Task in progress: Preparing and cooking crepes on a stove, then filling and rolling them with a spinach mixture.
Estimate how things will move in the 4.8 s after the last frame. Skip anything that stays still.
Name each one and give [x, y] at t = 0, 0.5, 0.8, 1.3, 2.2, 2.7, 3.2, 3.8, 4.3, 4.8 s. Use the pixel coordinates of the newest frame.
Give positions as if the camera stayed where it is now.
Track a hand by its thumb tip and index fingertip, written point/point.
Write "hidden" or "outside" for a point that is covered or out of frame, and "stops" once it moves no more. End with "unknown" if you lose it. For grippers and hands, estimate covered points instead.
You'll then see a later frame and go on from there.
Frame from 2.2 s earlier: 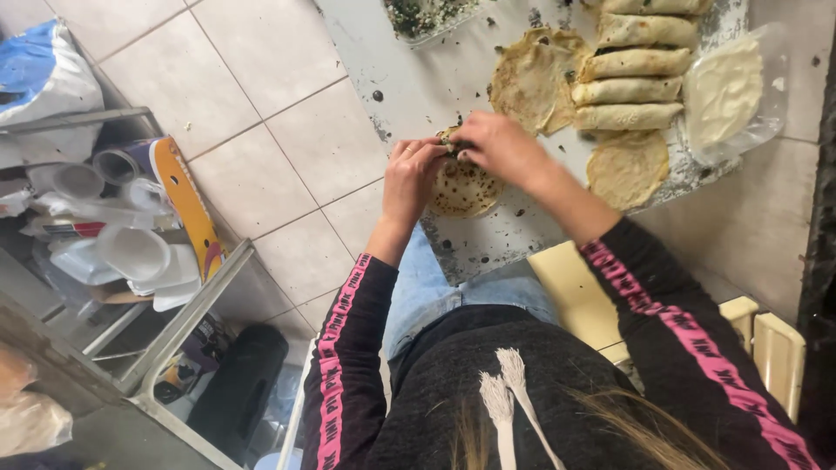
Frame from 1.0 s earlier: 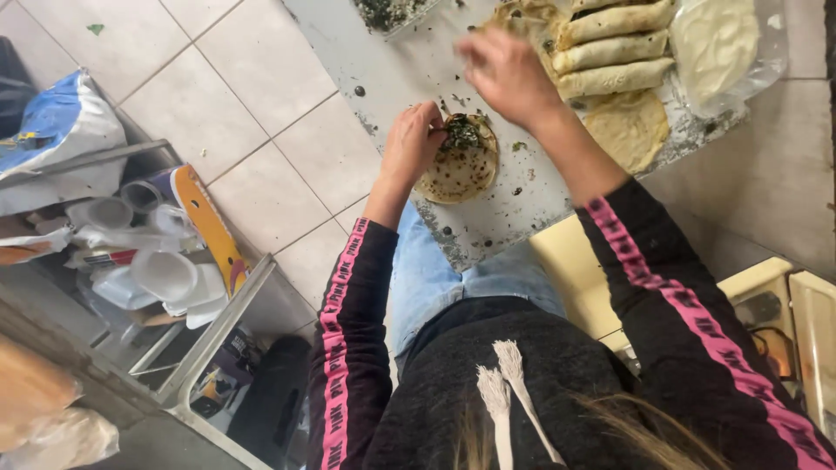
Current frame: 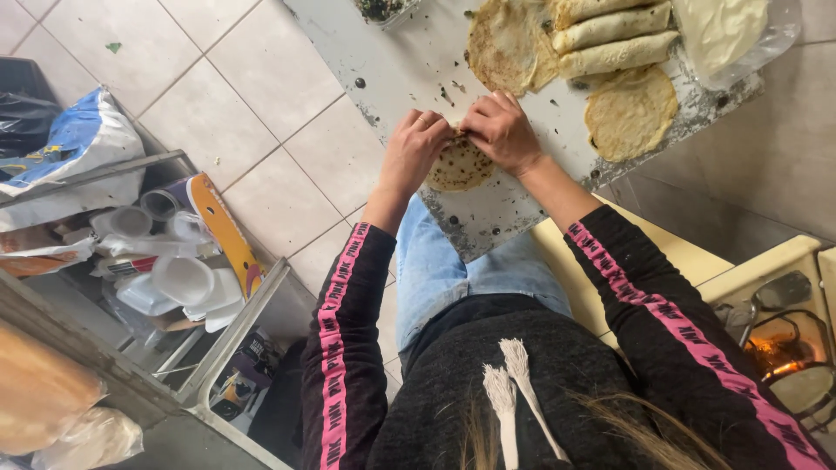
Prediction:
round thin crepe: [458, 159] [460, 158] [460, 157] [459, 165] [478, 136] outside outside hidden hidden hidden
round thin crepe: [631, 114] [631, 114] [631, 114] [631, 114] [631, 114] [631, 114] [631, 114] [632, 103] [470, 145] [459, 144]
left hand: [445, 141]/[447, 131] [449, 156]/[448, 131] [446, 156]/[450, 128] [451, 169]/[456, 153] [472, 154]/[464, 128] outside outside [623, 97]/[618, 86] [504, 178]/[508, 153] outside
right hand: [466, 133]/[466, 125] [465, 147]/[462, 120] [470, 130]/[462, 121] [468, 164]/[463, 142] [491, 150]/[491, 126] outside unknown

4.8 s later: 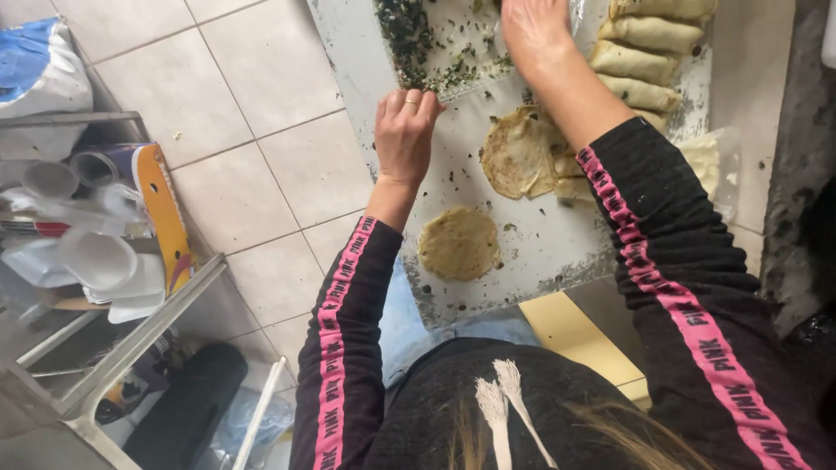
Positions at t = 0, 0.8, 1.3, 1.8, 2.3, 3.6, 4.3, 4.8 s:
round thin crepe: [458, 243] [458, 243] [458, 243] [458, 243] [458, 262] [466, 256] stops
handful of spinach filling: hidden hidden [485, 90] [501, 104] hidden [463, 227] [465, 236] [463, 236]
left hand: [441, 102]/[428, 98] [463, 113]/[447, 121] [466, 115]/[449, 124] [430, 188]/[428, 175] [448, 256]/[456, 214] [456, 237]/[457, 218] [460, 249]/[463, 230] [447, 247]/[454, 232]
right hand: [514, 8]/[513, 8] [530, 67]/[539, 25] [489, 96]/[490, 73] [500, 96]/[496, 91] [457, 254]/[454, 243] [476, 235]/[473, 216] [478, 234]/[477, 223] [475, 240]/[477, 224]

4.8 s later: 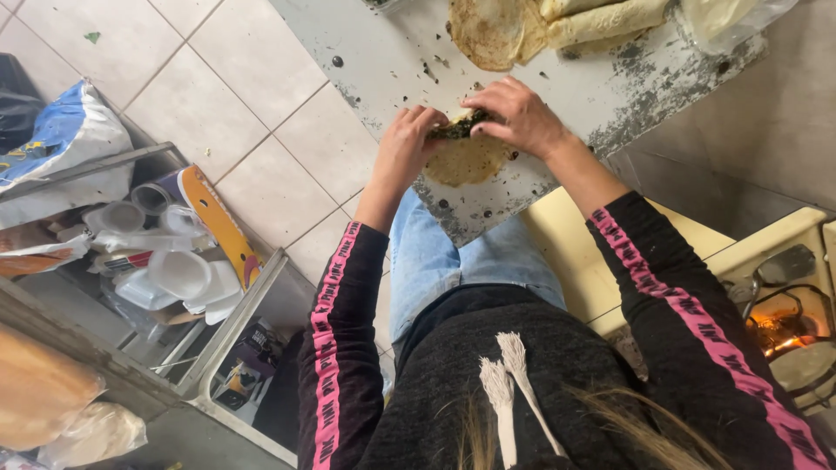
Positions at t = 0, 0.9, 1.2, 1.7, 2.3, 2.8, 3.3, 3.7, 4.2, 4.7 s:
round thin crepe: [465, 150] [468, 156] [469, 157] [462, 158] [477, 157] [597, 79] [591, 59] [608, 61] stops
round thin crepe: [494, 27] [494, 27] [494, 27] [494, 27] [494, 27] [494, 27] [494, 27] [510, 7] [508, 39] [530, 154]
left hand: [442, 145]/[442, 125] [451, 155]/[457, 137] [453, 160]/[459, 140] [459, 174]/[459, 147] [473, 167]/[471, 144] [597, 87]/[587, 68] [492, 16]/outside [494, 5]/outside [511, 77]/[525, 65] [521, 170]/[533, 136]
right hand: [472, 130]/[467, 111] [474, 146]/[461, 126] [473, 140]/[461, 129] [474, 167]/[469, 142] [497, 160]/[490, 140] [612, 79]/[604, 68] [644, 33]/[668, 4] [532, 54]/[534, 43] [590, 35]/[527, 20] [566, 152]/[553, 141]

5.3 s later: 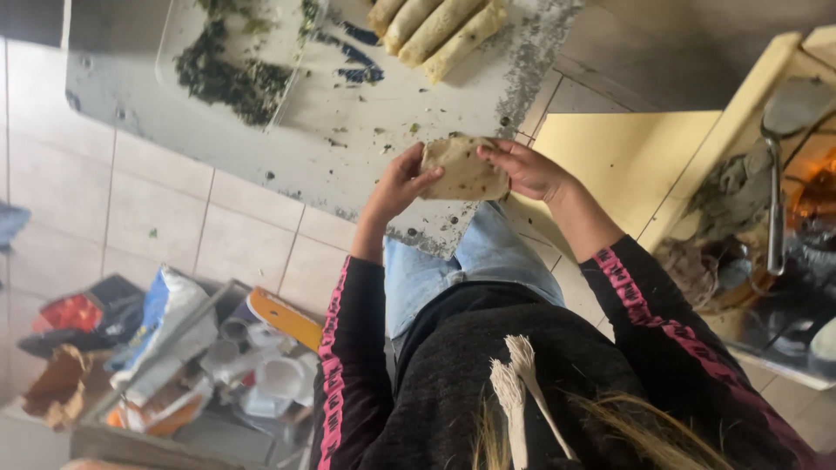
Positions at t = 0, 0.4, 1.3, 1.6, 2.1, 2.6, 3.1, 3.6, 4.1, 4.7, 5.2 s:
round thin crepe: [464, 168] [407, 171] [372, 171] stops
handful of spinach filling: hidden hidden hidden hidden [314, 119] [296, 89] [369, 153] [381, 149] stops
left hand: [441, 172]/[435, 162] [373, 158]/[362, 152] [328, 197]/[326, 175] [268, 156]/[235, 136] [248, 132]/[247, 129] [237, 149]/[228, 147] [331, 174]/[315, 143] [336, 161]/[334, 149] [319, 176]/[322, 155] [274, 171]/[265, 159] [328, 178]/[306, 145]
right hand: [482, 150]/[463, 145] [411, 163]/[403, 148] [349, 148]/[332, 144] [270, 114]/[230, 66] [275, 141]/[251, 108] [236, 111]/[235, 103] [348, 160]/[329, 151] [358, 157]/[344, 149] [244, 142]/[214, 107] [248, 138]/[246, 118] [330, 159]/[326, 160]

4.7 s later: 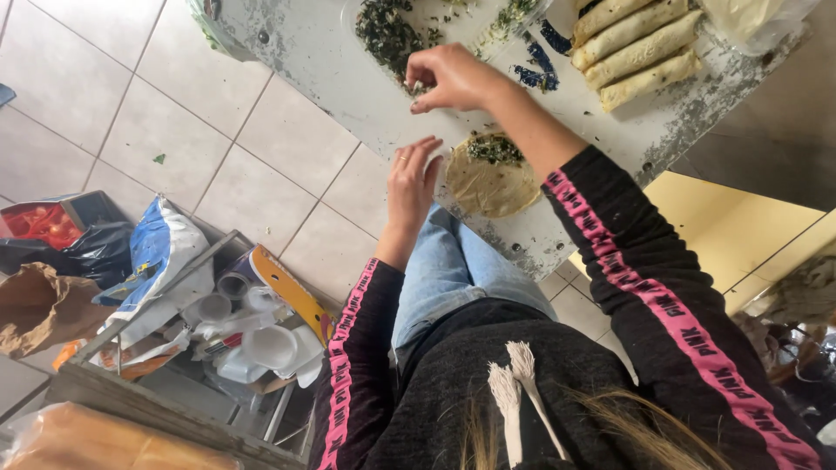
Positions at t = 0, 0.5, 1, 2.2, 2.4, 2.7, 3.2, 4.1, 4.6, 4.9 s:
left hand: [440, 157]/[439, 142] [481, 176]/[480, 138] [442, 114]/[433, 96] [513, 163]/[518, 148] [508, 162]/[514, 152] [521, 167]/[526, 155] [512, 161]/[510, 138] [506, 163]/[500, 140] stops
right hand: [413, 112]/[415, 90] [493, 159]/[489, 159] [485, 74]/outside [534, 160]/[528, 150] [533, 160]/[523, 148] [540, 160]/[535, 149] [493, 34]/outside [520, 147]/[519, 129] [418, 124]/[404, 80] [420, 125]/[414, 93]

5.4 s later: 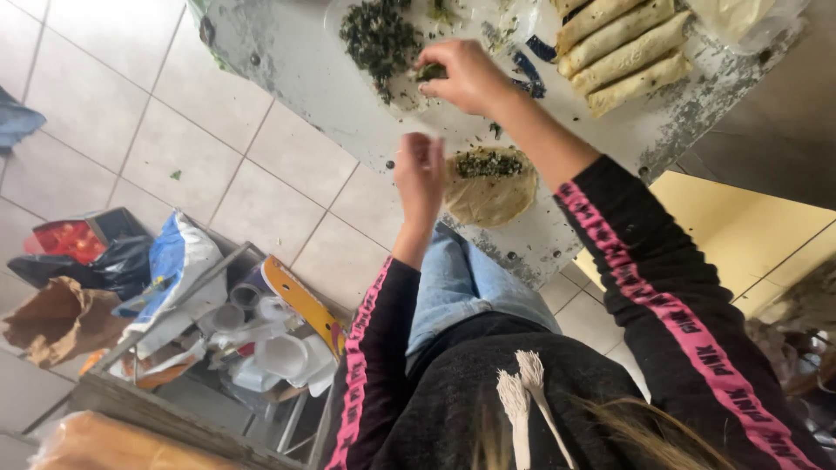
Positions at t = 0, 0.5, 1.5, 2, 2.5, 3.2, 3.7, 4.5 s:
round thin crepe: [490, 185] [490, 185] [490, 192] [495, 199] [496, 207] [497, 201] [497, 207] [487, 214]
handful of spinach filling: [487, 164] [487, 164] [492, 169] [500, 181] hidden hidden hidden hidden
left hand: [442, 140]/[431, 133] [393, 124]/[373, 105] [477, 178]/[472, 145] [485, 197]/[487, 174] [483, 200]/[488, 188] [486, 206]/[487, 184] [486, 212]/[492, 196] [480, 233]/[482, 213]
right hand: [416, 91]/[414, 69] [388, 98]/[388, 78] [513, 182]/[502, 173] [518, 178]/[508, 160] [516, 182]/[507, 175] [513, 183]/[503, 173] [513, 203]/[506, 183] [512, 223]/[510, 202]

